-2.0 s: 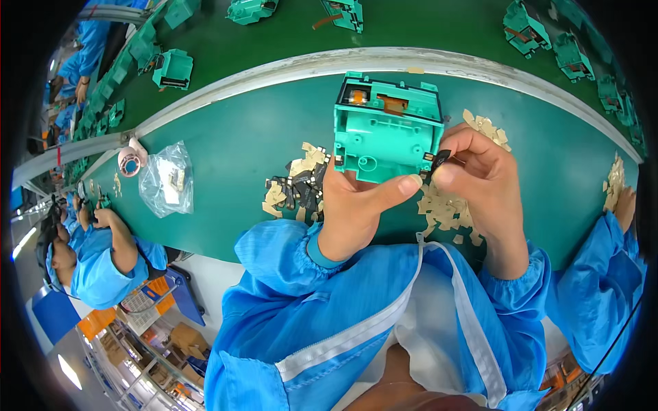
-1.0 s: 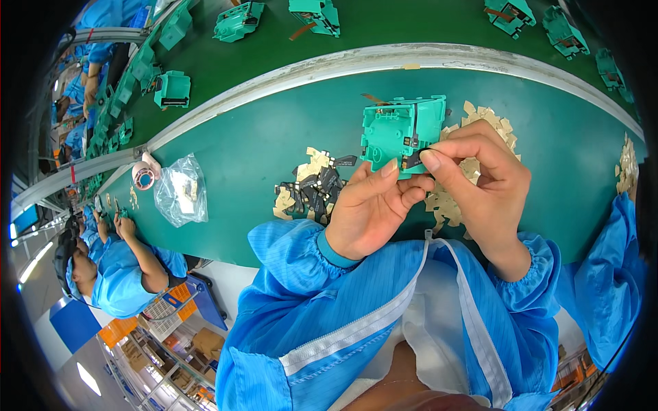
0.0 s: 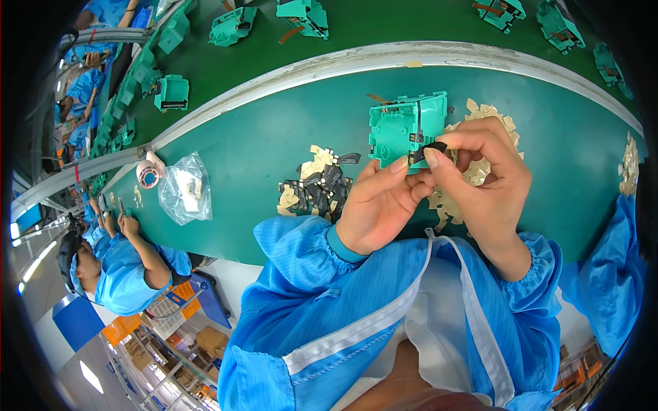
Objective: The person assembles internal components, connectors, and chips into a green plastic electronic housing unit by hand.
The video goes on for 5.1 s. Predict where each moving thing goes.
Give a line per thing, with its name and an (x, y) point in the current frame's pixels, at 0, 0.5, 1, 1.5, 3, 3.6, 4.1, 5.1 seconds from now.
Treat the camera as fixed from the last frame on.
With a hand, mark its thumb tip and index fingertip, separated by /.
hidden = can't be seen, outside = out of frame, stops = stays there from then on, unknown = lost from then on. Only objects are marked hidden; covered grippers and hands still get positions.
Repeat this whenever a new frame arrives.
green plastic housing: (407, 130) (399, 130) (406, 134) (391, 55) hidden hidden hidden (285, 4)
green plastic housing: (559, 27) (559, 27) (559, 27) (559, 27) (559, 27) (559, 27) (559, 27) (499, 56)
black flexible antenna strip: (427, 152) (413, 156) (421, 160) hidden hidden hidden hidden hidden
black flexible antenna strip: hidden hidden hidden hidden (426, 180) (432, 173) (428, 181) (485, 72)
left hand: (393, 162)/(419, 141) (380, 169)/(414, 140) (394, 169)/(421, 143) (432, 202)/(427, 152) (410, 184)/(415, 175) (413, 178)/(414, 166) (419, 180)/(427, 178) (422, 185)/(419, 145)
right hand: (433, 160)/(444, 137) (434, 146)/(433, 149) (451, 138)/(434, 149) (421, 36)/(419, 48) (432, 183)/(429, 169) (438, 182)/(448, 167) (445, 193)/(439, 177) (515, 24)/outside

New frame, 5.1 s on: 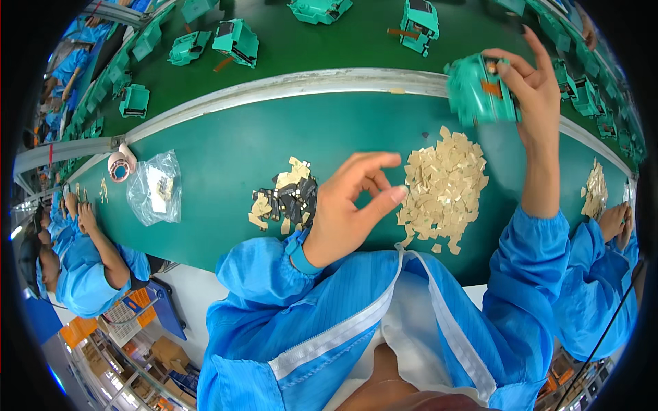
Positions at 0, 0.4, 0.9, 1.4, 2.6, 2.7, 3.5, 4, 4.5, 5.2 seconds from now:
green plastic housing: (481, 89) (392, 165) (364, 148) (369, 152) (380, 161) (380, 162) (380, 161) (375, 161) (388, 165) (429, 72)
black flexible antenna strip: (469, 102) (490, 65) (434, 166) (433, 168) (397, 182) (395, 182) (395, 184) (383, 187) (395, 193) hidden
left hand: (398, 200)/(399, 163) (392, 200)/(404, 171) (383, 187)/(359, 138) (389, 195)/(362, 141) (348, 179)/(380, 159) (346, 177)/(379, 158) (348, 176)/(381, 157) (340, 182)/(371, 166) (348, 180)/(389, 162) (400, 219)/(394, 176)
right hand: (501, 62)/(518, 31) (482, 93)/(500, 69) (425, 171)/(434, 158) (420, 175)/(429, 160) (413, 180)/(412, 172) (410, 181)/(412, 175) (410, 181)/(416, 176) (429, 170)/(425, 155) (418, 173)/(410, 189) (455, 79)/(449, 90)

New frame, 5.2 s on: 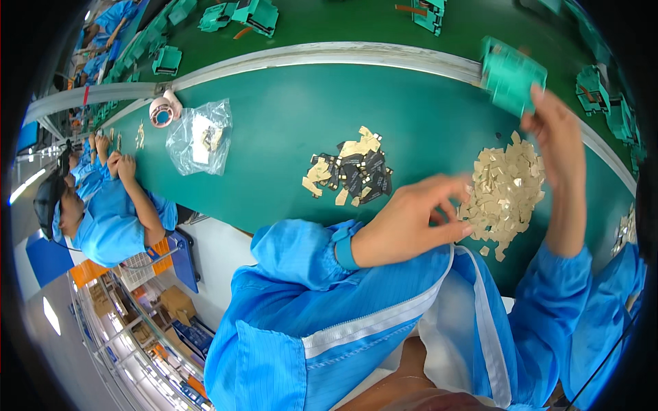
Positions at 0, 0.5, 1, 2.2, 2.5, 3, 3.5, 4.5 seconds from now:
green plastic housing: (512, 77) outside stops
green plastic housing: (619, 118) (619, 118) (619, 118) (619, 118) (619, 118) (619, 118) (619, 118) (604, 93)
black flexible antenna strip: hidden hidden (415, 168) (469, 175) (478, 180) (480, 187) (472, 191) hidden
left hand: (462, 215)/(462, 170) (363, 142)/(366, 127) (402, 153)/(401, 141) (453, 177)/(458, 169) (461, 181)/(466, 171) (465, 190)/(468, 185) (453, 186)/(462, 186) (458, 188)/(453, 183)
right hand: (533, 90)/(524, 99) (540, 65)/(534, 54) (475, 182)/(471, 161) (479, 208)/(486, 205) (483, 192)/(492, 178) (484, 208)/(485, 190) (481, 205)/(483, 192) unknown

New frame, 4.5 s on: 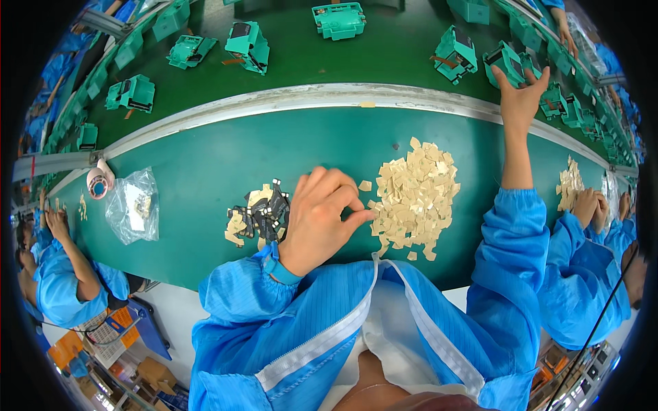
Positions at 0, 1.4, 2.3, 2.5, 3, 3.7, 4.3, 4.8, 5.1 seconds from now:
green plastic housing: (507, 65) (367, 186) (348, 170) (346, 169) (350, 163) (344, 171) (339, 168) (333, 161) (327, 161)
green plastic housing: (454, 54) (454, 54) (454, 54) (421, 42) (425, 66) (407, 93) (378, 68) (354, 76) (369, 69)
black flexible antenna strip: hidden (441, 92) hidden hidden (426, 19) (397, 37) hidden hidden hidden
left hand: (364, 207)/(356, 204) (370, 210)/(362, 169) (359, 198)/(342, 159) (362, 203)/(345, 160) (357, 194)/(337, 154) (342, 187)/(339, 155) (336, 189)/(330, 158) (340, 189)/(325, 152) (342, 191)/(326, 151)
right hand: (498, 68)/(542, 69) (429, 166)/(452, 97) (421, 61)/(480, 34) (440, 46)/(451, 26) (458, 62)/(431, 29) (447, 76)/(409, 44) (399, 94)/(421, 11) (401, 85)/(392, 22) (410, 83)/(400, 16)

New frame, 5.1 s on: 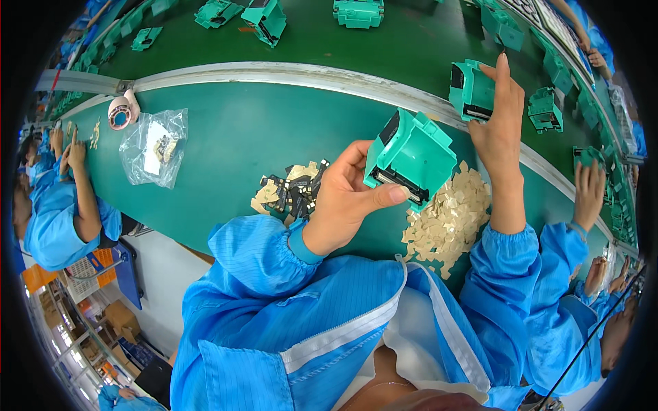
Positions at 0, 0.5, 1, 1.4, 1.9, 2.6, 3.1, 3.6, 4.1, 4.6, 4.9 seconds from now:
green plastic housing: (409, 158) (408, 152) (424, 173) (441, 169) (431, 178) (423, 187) (398, 171) stops
green plastic housing: (474, 90) (471, 72) stops
black flexible antenna strip: hidden hidden (475, 136) (501, 139) (489, 135) (474, 130) (463, 193) (449, 200) stops
left hand: (402, 191)/(391, 147) (410, 197)/(389, 141) (388, 202)/(427, 210) (415, 225)/(386, 135) (416, 224)/(391, 133) (409, 213)/(391, 117) (406, 191)/(399, 151) (411, 192)/(389, 148) (411, 199)/(388, 150) stops
right hand: (477, 110)/(497, 52) (471, 78)/(516, 42) (444, 199)/(479, 140) (458, 196)/(500, 147) (446, 203)/(489, 143) (455, 207)/(468, 140) (472, 197)/(480, 186) (438, 204)/(451, 193) stops

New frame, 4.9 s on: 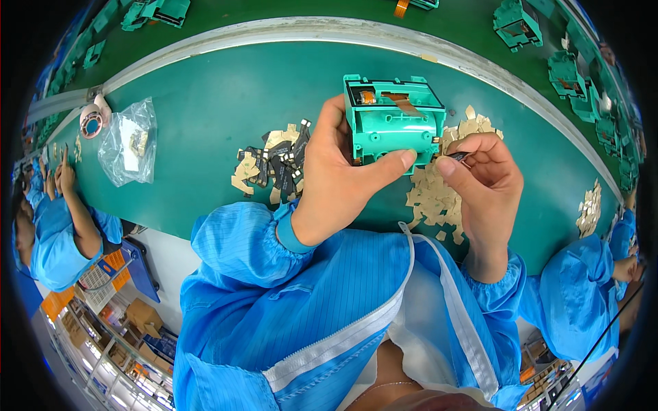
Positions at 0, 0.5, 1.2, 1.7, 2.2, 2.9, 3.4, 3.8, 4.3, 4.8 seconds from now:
green plastic housing: (394, 120) (396, 119) (379, 114) (401, 128) (411, 136) (411, 137) (408, 136) (404, 130) (420, 144) (387, 144)
black flexible antenna strip: (456, 156) (453, 156) (436, 151) (437, 173) (427, 171) (426, 171) (410, 168) (406, 162) (416, 167) (404, 176)
left hand: (411, 154)/(377, 103) (412, 154)/(378, 102) (391, 143)/(380, 95) (385, 133)/(392, 107) (371, 130)/(404, 120) (370, 133)/(403, 120) (372, 133)/(403, 115) (377, 141)/(402, 113) (377, 143)/(410, 131) (351, 140)/(368, 112)
right hand: (442, 161)/(457, 145) (438, 161)/(454, 145) (486, 137)/(459, 112) (452, 163)/(459, 161) (445, 163)/(454, 166) (445, 163)/(453, 165) (470, 148)/(479, 148) (469, 161)/(442, 167) (444, 153)/(438, 182) (459, 143)/(432, 159)

